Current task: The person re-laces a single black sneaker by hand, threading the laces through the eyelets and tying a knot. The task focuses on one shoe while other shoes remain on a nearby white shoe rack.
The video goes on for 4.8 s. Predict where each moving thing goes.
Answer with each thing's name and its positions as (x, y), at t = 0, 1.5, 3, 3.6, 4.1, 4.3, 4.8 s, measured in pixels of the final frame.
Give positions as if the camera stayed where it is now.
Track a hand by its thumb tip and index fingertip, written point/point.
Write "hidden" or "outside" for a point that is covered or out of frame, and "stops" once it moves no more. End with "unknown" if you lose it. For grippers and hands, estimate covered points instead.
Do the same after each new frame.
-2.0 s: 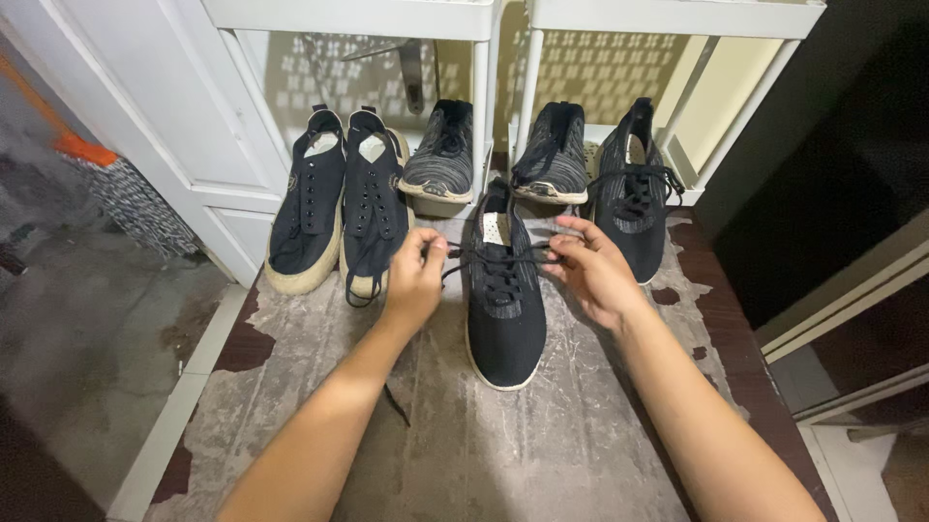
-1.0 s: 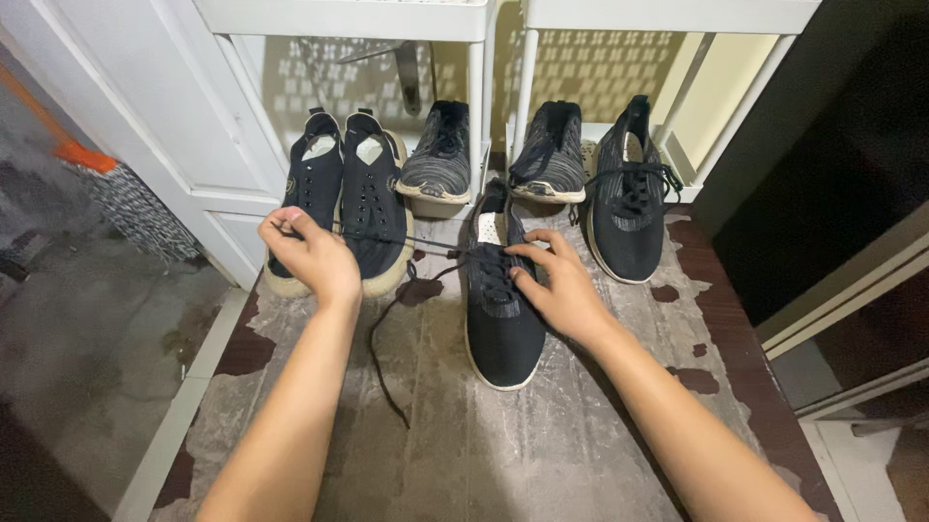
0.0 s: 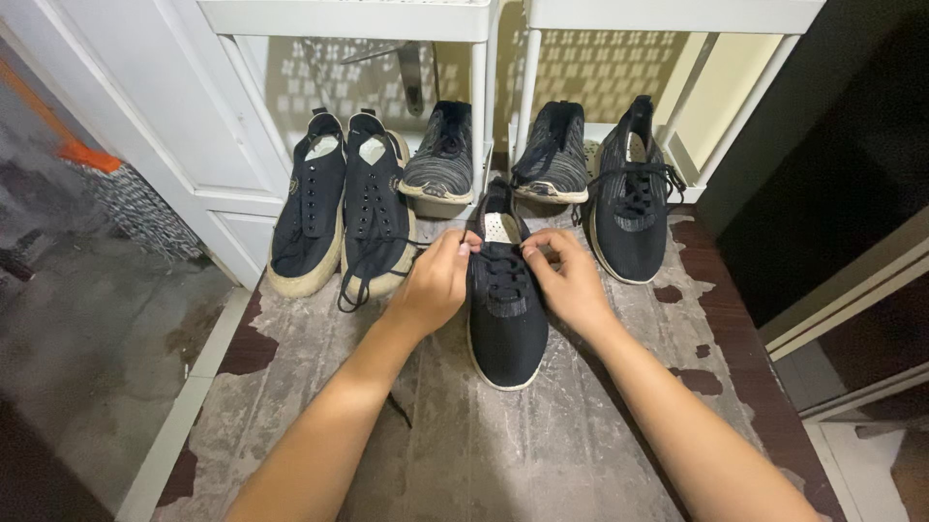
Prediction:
black shoelace: (496, 258) (516, 248) (529, 249) (548, 248) (525, 258) (526, 256) (540, 242)
left hand: (466, 244)/(476, 235) (519, 260)/(515, 255) (522, 261)/(517, 254) (521, 264)/(516, 257) (517, 263)/(515, 258) (517, 262)/(516, 255) (497, 258)/(507, 243)
right hand: (528, 252)/(527, 249) (538, 248)/(531, 245) (598, 214)/(589, 214) (691, 187)/(688, 184) (531, 260)/(534, 241) (555, 242)/(556, 236) (625, 207)/(625, 209)

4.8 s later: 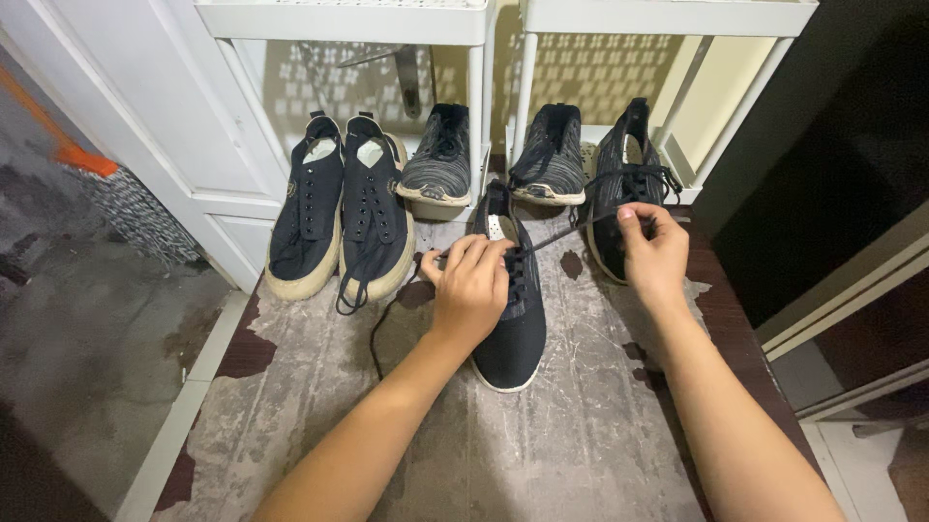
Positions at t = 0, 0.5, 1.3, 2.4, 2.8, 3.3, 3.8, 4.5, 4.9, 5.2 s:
black shoelace: (540, 245) (504, 266) (503, 265) (501, 263) (502, 265) (504, 266) (510, 269) (508, 272) (490, 261) (511, 275)
left hand: (497, 261)/(507, 247) (466, 253)/(482, 236) (472, 257)/(462, 258) (476, 260)/(477, 251) (469, 259)/(471, 252) (477, 266)/(492, 246) (499, 253)/(497, 250) (501, 265)/(497, 259) (451, 227)/(456, 230) (498, 262)/(502, 233)
right hand: (624, 211)/(624, 212) (609, 226)/(609, 212) (545, 255)/(549, 252) (547, 251)/(549, 247) (553, 249)/(553, 245) (555, 247)/(553, 243) (536, 259)/(543, 227) (522, 277)/(524, 247) stops

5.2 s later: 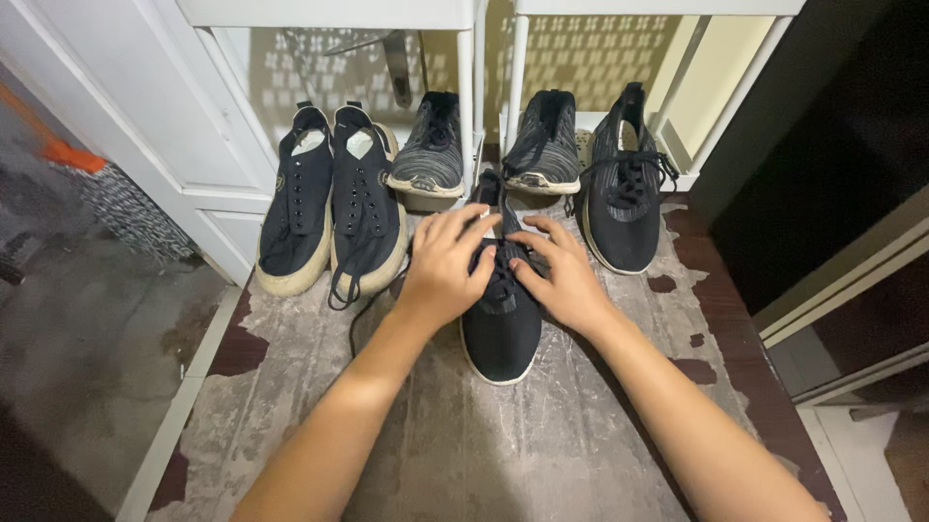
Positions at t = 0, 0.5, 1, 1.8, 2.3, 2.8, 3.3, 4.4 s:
black shoelace: (501, 265) (500, 261) (478, 251) (482, 252) (471, 251) (492, 263) (469, 254) (479, 267)
left hand: (488, 252)/(491, 222) (488, 259)/(483, 255) (431, 233)/(426, 220) (438, 233)/(438, 235) (404, 226)/(403, 209) (476, 252)/(474, 252) (409, 226)/(405, 222) (462, 246)/(460, 247)
right hand: (514, 267)/(511, 238) (511, 264)/(503, 239) (510, 260)/(504, 243) (509, 254)/(507, 242) (511, 248)/(512, 240) (508, 251)/(509, 241) (505, 252)/(508, 235) (517, 235)/(510, 219)

